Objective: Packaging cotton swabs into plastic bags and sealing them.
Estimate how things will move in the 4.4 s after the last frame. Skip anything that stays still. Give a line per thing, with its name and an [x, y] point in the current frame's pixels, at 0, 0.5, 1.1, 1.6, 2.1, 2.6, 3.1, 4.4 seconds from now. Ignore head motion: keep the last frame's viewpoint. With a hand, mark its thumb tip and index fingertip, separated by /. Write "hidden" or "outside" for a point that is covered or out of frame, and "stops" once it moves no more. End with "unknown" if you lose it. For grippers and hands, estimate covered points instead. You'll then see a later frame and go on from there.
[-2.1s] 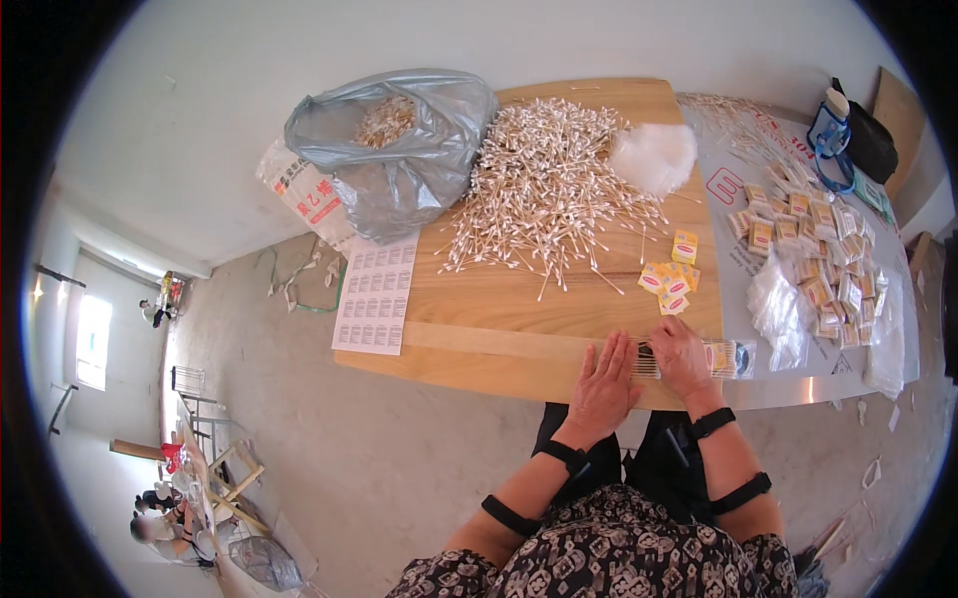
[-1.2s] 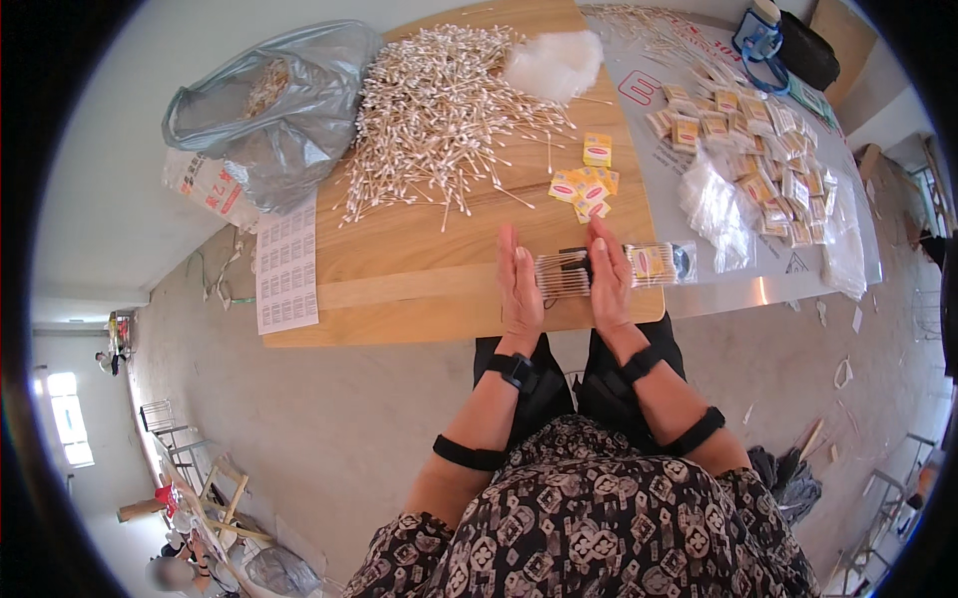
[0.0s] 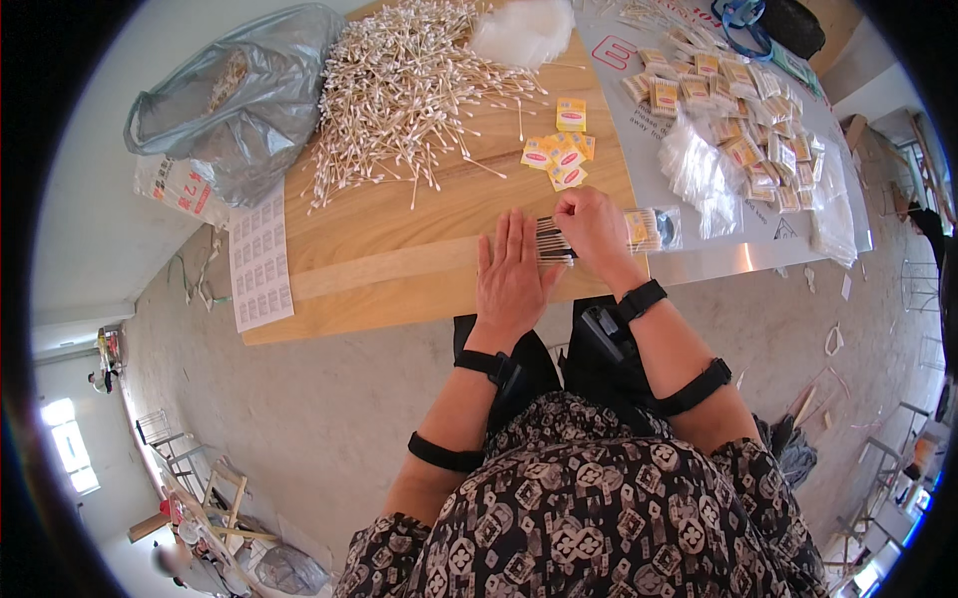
left hand: [554, 268]/[527, 219] [555, 270]/[530, 222] [522, 238]/[491, 202] [553, 256]/[527, 209] unknown
right hand: [564, 214]/[564, 217] [567, 218]/[567, 222] [580, 222]/[578, 203] [569, 244]/[569, 205] [563, 279]/[559, 231] [561, 268]/[554, 222] [558, 268]/[554, 221] [582, 276]/[580, 237]

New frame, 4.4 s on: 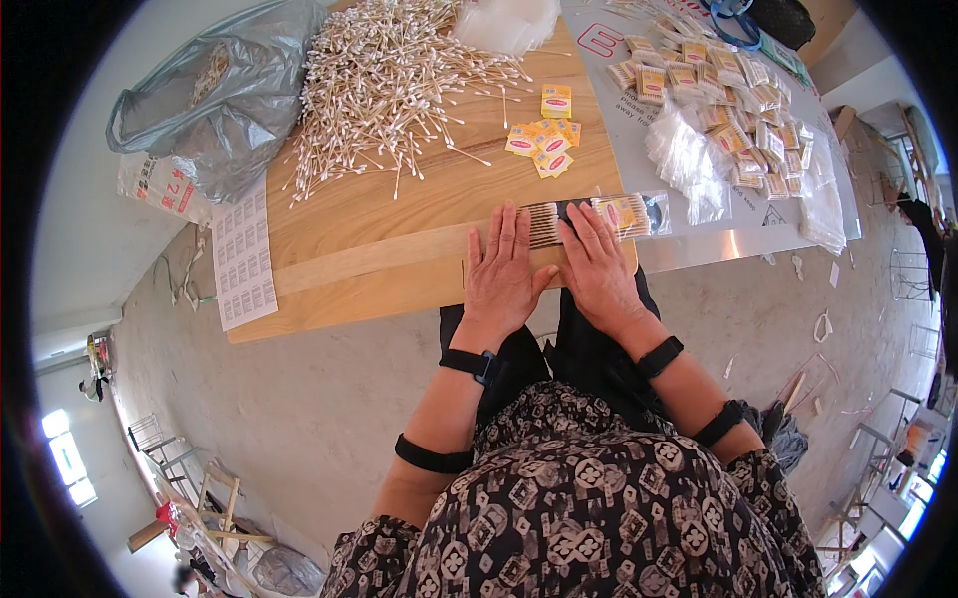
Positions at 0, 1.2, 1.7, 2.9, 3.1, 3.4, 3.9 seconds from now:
bundle of cotton swabs: [537, 226] [567, 222] [594, 220] [614, 217] [617, 218] hidden hidden
left hand: [552, 266]/[522, 211] [569, 266]/[546, 209] [593, 253]/[575, 202] [585, 202]/[563, 175] [590, 198]/[576, 175] [462, 180]/[436, 165] [430, 196]/[425, 196]
right hand: [569, 263]/[567, 223] [605, 257]/[627, 200] [625, 235]/[649, 193] [639, 199]/[628, 199] [641, 200]/[628, 199] [684, 208]/[692, 201] [482, 173]/[488, 163]

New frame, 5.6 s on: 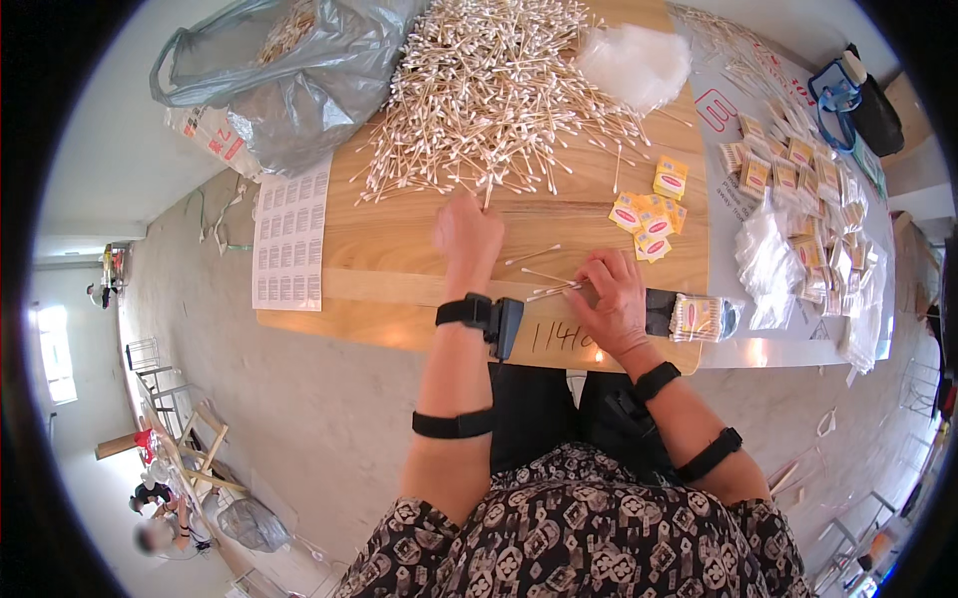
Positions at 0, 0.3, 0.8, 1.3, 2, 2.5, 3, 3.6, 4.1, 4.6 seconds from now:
left hand: [486, 208]/[478, 212] [493, 242]/[489, 236] [497, 236]/[504, 199] [516, 228]/[512, 220] [519, 229]/[515, 226] [518, 227]/[515, 224] [519, 227]/[515, 224] [520, 229]/[515, 225] [524, 236]/[521, 229] [518, 244]/[522, 231]
right hand: [576, 294]/[586, 279] [576, 292]/[586, 277] [575, 291]/[586, 277] [576, 293]/[584, 278] [575, 294]/[583, 277] [573, 288]/[583, 278] [573, 286]/[584, 275] [560, 254]/[566, 240] [549, 214]/[553, 212] [551, 219]/[558, 217]

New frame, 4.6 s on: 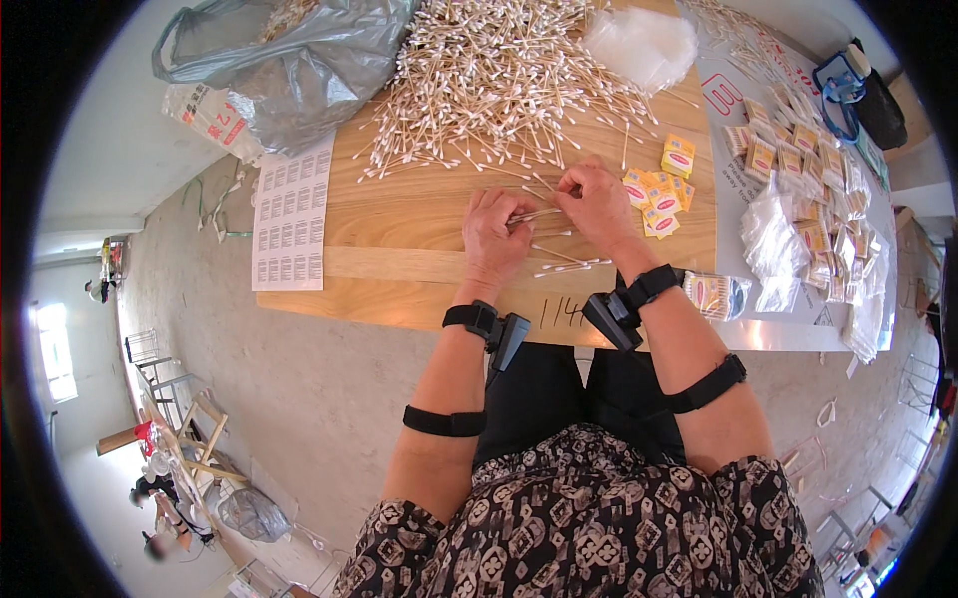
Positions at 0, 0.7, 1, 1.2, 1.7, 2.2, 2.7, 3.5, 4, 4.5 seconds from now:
small bunch of cotton swabs: [557, 251] [557, 251] [543, 233] [542, 230] [542, 232] [556, 233] [548, 224] [578, 268] [585, 264] [591, 264]
left hand: [524, 223]/[528, 209] [520, 218]/[522, 201] [498, 195]/[501, 173] [496, 188]/[501, 164] [506, 175]/[509, 155] [533, 189]/[531, 181] [510, 188]/[511, 177] [603, 294]/[581, 230] [547, 248]/[532, 213] [571, 300]/[577, 251]
right hand: [557, 197]/[564, 196] [555, 204]/[565, 202] [560, 205]/[566, 203] [563, 209]/[567, 207] [564, 217]/[571, 217] [566, 203]/[567, 196] [577, 210]/[576, 208] [637, 256]/[633, 245] [624, 244]/[617, 218] [646, 243]/[630, 218]

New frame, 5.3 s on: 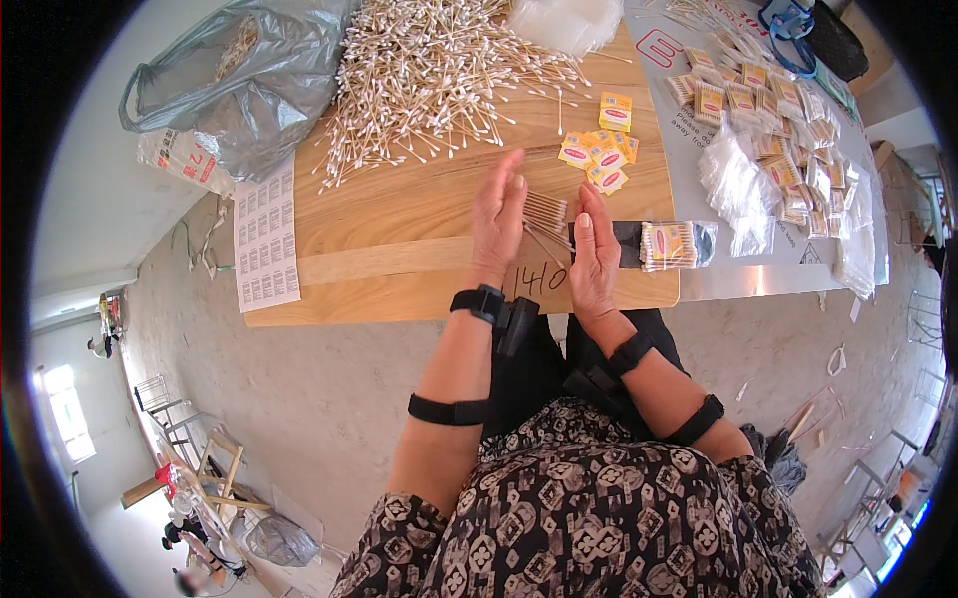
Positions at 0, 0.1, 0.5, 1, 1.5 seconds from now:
small bunch of cotton swabs: [543, 217] [551, 220] [551, 233] stops
left hand: [522, 183]/[520, 160] [530, 182]/[534, 167] [518, 213]/[520, 190] [528, 219]/[520, 194] [527, 207]/[530, 202]
right hand: [582, 216]/[582, 188] [581, 214]/[581, 186] [583, 199]/[577, 176] [586, 203]/[581, 192] [594, 200]/[587, 190]

